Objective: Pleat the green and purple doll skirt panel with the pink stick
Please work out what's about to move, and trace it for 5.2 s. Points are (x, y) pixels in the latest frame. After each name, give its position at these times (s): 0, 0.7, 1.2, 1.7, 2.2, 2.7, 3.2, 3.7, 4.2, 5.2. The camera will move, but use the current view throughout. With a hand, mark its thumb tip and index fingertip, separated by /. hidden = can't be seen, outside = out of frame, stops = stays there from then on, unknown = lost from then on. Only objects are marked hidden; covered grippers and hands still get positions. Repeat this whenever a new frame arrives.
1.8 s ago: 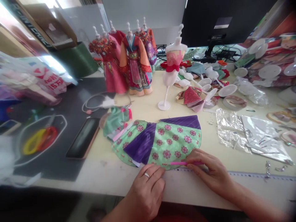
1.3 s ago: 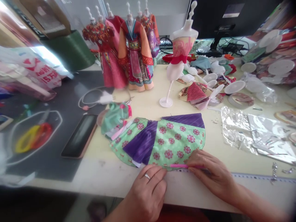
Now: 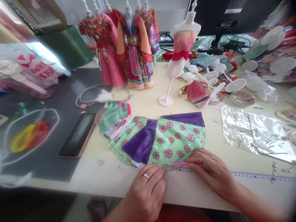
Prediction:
pink stick: (185, 164) (185, 164) (186, 168) (188, 173) (185, 173) (185, 173) (187, 175) (187, 175) (185, 175) (191, 169)
left hand: (162, 186)/(168, 184) (160, 184)/(165, 181) (161, 182)/(167, 178) (160, 185)/(167, 179) (160, 186)/(166, 179) (161, 184)/(166, 176) (162, 183)/(168, 176) (161, 185)/(166, 178) stops
right hand: (190, 163)/(187, 165) (192, 162)/(188, 164) (195, 171)/(189, 173) (200, 181)/(192, 181) (197, 180)/(190, 180) (197, 180)/(190, 181) (200, 184)/(192, 183) (201, 185)/(192, 184) (200, 185)/(190, 184) (203, 176)/(198, 178)

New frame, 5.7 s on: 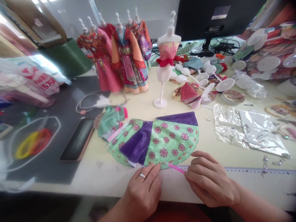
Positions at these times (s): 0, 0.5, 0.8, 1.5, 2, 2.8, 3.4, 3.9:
pink stick: (181, 171) (179, 160) (186, 165) (181, 162) (180, 143) (185, 161) (185, 164) (168, 180)
green and purple doll skirt panel: (155, 141) (155, 141) (155, 141) (155, 141) (155, 141) (158, 146) stops
left hand: (157, 182)/(162, 176) (157, 182)/(162, 176) (157, 182)/(163, 176) (157, 182)/(163, 176) (158, 182)/(163, 178) (129, 151)/(133, 153) (151, 168)/(156, 169) (151, 163)/(156, 163)
right hand: (191, 176)/(186, 178) (187, 167)/(183, 169) (194, 169)/(191, 172) (188, 170)/(184, 172) (190, 155)/(179, 150) (199, 174)/(184, 166) (195, 186)/(182, 177) (184, 201)/(174, 193)

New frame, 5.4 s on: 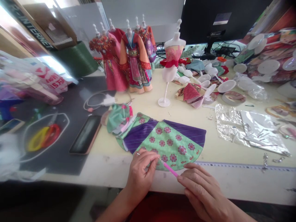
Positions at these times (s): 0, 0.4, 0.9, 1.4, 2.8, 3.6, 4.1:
left hand: (156, 157)/(161, 157) (156, 158)/(161, 157) (156, 158)/(161, 158) (156, 158)/(161, 158) (156, 159)/(160, 158) (154, 177)/(157, 177) (153, 176)/(156, 177)
right hand: (188, 188)/(178, 183) (188, 187)/(178, 182) (188, 188)/(178, 183) (190, 187)/(178, 181) (192, 186)/(180, 181) (182, 176)/(173, 175) (183, 174)/(175, 174)

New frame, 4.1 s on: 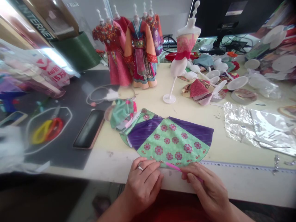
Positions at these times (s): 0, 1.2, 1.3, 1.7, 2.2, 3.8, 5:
pink stick: (179, 170) (178, 173) (178, 173) (178, 172) (179, 173) (243, 169) (245, 110)
right hand: (190, 173)/(182, 172) (188, 178)/(180, 177) (188, 178)/(180, 177) (188, 177)/(181, 177) (187, 177)/(180, 176) (249, 175)/(245, 171) (250, 109)/(247, 112)

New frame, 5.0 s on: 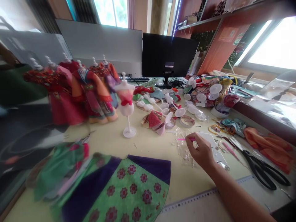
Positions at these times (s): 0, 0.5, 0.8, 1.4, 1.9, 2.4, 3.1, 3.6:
pink stick: (186, 139) (185, 140) (185, 139) (157, 196) (126, 202) (126, 196) stops
right hand: (188, 138)/(188, 141) (186, 138)/(186, 142) (188, 137)/(189, 139) (161, 191)/(162, 192) (126, 194)/(133, 198) (124, 188)/(132, 195) (124, 187)/(132, 194) (126, 184)/(134, 196)

